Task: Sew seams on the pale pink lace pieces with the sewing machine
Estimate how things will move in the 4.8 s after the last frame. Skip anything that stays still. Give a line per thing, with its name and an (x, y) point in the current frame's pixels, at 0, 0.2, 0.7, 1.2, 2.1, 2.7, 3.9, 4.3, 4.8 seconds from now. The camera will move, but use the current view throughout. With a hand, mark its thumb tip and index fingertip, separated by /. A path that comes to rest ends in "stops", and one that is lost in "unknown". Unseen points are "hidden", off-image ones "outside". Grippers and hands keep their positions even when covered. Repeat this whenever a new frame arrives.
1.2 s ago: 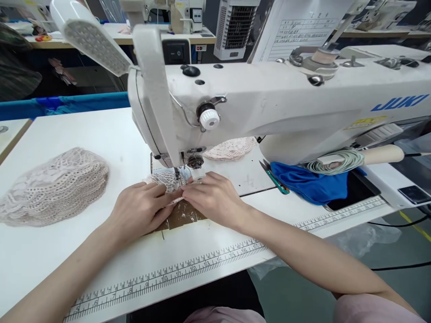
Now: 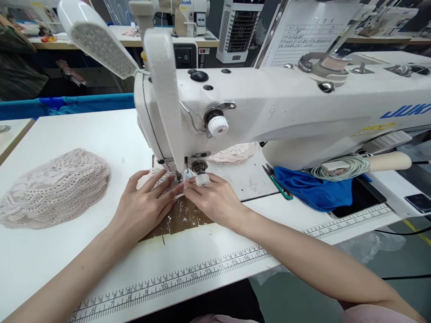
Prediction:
pale pink lace piece: (159, 182) (156, 181) (151, 179) (151, 178) (153, 186) (193, 202) (202, 186) stops
left hand: (171, 196)/(181, 186) (175, 206)/(185, 193) (177, 207)/(183, 192) (176, 203)/(181, 187) (158, 190)/(163, 176) (163, 197)/(182, 188) (166, 204)/(186, 190) (167, 198)/(181, 188) (169, 201)/(182, 188)
right hand: (194, 186)/(190, 194) (188, 195)/(186, 195) (186, 197)/(184, 191) (185, 192)/(185, 188) (174, 210)/(164, 197) (192, 193)/(185, 190) (188, 190)/(184, 177) stops

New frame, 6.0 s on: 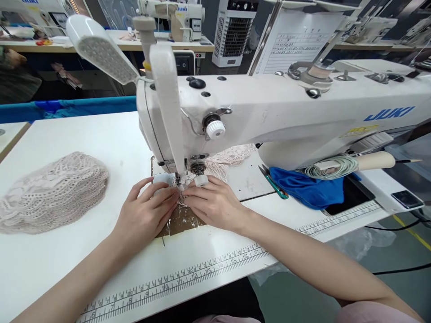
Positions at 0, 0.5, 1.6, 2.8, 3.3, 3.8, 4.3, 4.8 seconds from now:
pale pink lace piece: (209, 176) (210, 173) (211, 172) (208, 172) (194, 177) (188, 173) (118, 289) hidden
left hand: (174, 202)/(184, 195) (176, 207)/(183, 196) (175, 203)/(180, 193) (173, 196)/(176, 186) (173, 194)/(175, 181) (169, 196)/(173, 182) (157, 212)/(159, 215) (113, 306)/(134, 284)
right hand: (190, 198)/(184, 203) (191, 198)/(186, 205) (190, 193)/(182, 197) (186, 195)/(181, 189) (185, 193)/(182, 187) (197, 185)/(188, 188) (182, 231)/(165, 201) (138, 273)/(130, 261)

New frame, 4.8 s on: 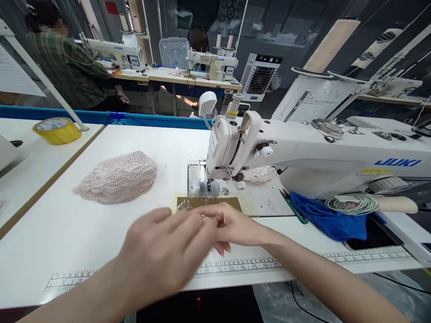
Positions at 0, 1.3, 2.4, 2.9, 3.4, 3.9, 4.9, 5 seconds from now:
pale pink lace piece: (205, 220) (120, 169) (125, 170) stops
pale pink lace piece: (259, 174) (259, 174) (252, 169) (247, 176) (219, 237) (220, 231) (223, 235) (224, 236)
left hand: (205, 235)/(208, 232) (113, 154)/(106, 162) (189, 192)/(190, 182) (213, 204)/(212, 202) (216, 213)/(209, 213) (204, 203)/(204, 212) (212, 211)/(216, 208) (215, 214)/(222, 203)
right hand: (197, 236)/(186, 230) (145, 166)/(136, 149) (263, 175)/(257, 174) (253, 189)/(254, 189) (224, 220)/(219, 211) (225, 204)/(218, 201) (229, 208)/(226, 216) (229, 208)/(228, 218)

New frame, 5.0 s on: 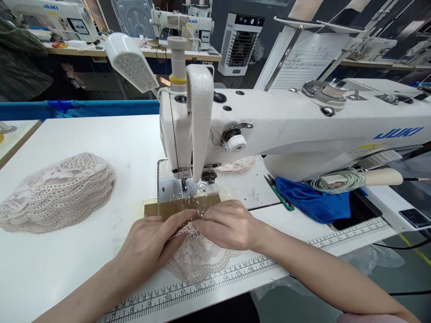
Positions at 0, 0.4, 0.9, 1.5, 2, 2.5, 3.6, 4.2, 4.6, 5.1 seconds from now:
pale pink lace piece: (198, 254) (192, 255) (195, 255) (200, 248) (199, 235) (200, 228) (196, 221) (190, 204) (194, 195) (191, 203)
left hand: (183, 229)/(192, 213) (180, 228)/(190, 224) (178, 218)/(178, 210) (188, 229)/(190, 214) (191, 220)/(193, 201) (191, 216)/(190, 197) (187, 212)/(191, 193) (177, 214)/(176, 221) (182, 203)/(181, 207) (187, 220)/(188, 222)
right hand: (201, 218)/(201, 230) (199, 236)/(205, 245) (191, 208)/(188, 214) (187, 210)/(183, 194) (195, 208)/(189, 199) (195, 205)/(189, 196) (195, 201)/(191, 193) (206, 210)/(205, 218) (204, 198)/(198, 199) (205, 213)/(201, 217)

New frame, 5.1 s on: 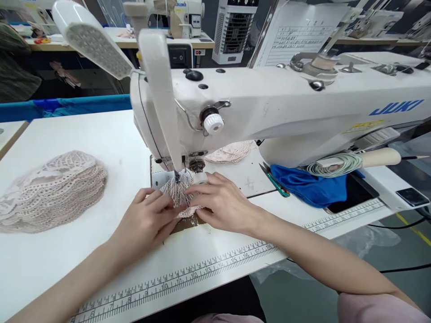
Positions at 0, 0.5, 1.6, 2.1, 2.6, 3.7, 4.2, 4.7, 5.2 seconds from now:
pale pink lace piece: (181, 195) (177, 193) (171, 185) (172, 183) (172, 184) (171, 177) (170, 175) (168, 171) (166, 169)
left hand: (179, 212)/(181, 214) (176, 213)/(187, 203) (169, 199)/(177, 188) (173, 190)/(178, 191) (175, 202)/(175, 207) (171, 194)/(180, 186) (175, 205)/(182, 194) (172, 199)/(179, 190) (171, 195)/(181, 186)
right hand: (198, 204)/(194, 208) (197, 200)/(191, 206) (192, 192)/(180, 187) (187, 182)/(185, 183) (188, 195)/(185, 198) (190, 186)/(186, 191) (186, 199)/(182, 193) (186, 195)/(181, 189) (187, 189)/(184, 187)

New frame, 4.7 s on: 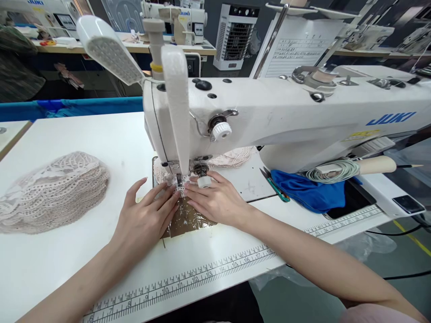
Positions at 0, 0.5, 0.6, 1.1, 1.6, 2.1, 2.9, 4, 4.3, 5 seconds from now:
pale pink lace piece: (171, 174) (169, 172) (169, 171) (167, 173) (161, 175) (173, 219) (181, 217) (176, 200) (179, 208) (179, 204)
left hand: (174, 202)/(182, 193) (174, 198)/(183, 189) (174, 198)/(183, 188) (174, 196)/(182, 187) (164, 193)/(160, 194) (169, 200)/(179, 191) (181, 205)/(186, 193) (182, 221)/(183, 211) (172, 218)/(185, 202) (171, 208)/(185, 196)
right hand: (189, 198)/(183, 192) (189, 192)/(186, 190) (189, 192)/(186, 190) (188, 192)/(186, 188) (191, 190)/(187, 183) (192, 196)/(184, 200) (191, 195)/(189, 193) (191, 205)/(186, 204) (189, 209)/(189, 212) (191, 202)/(187, 204)

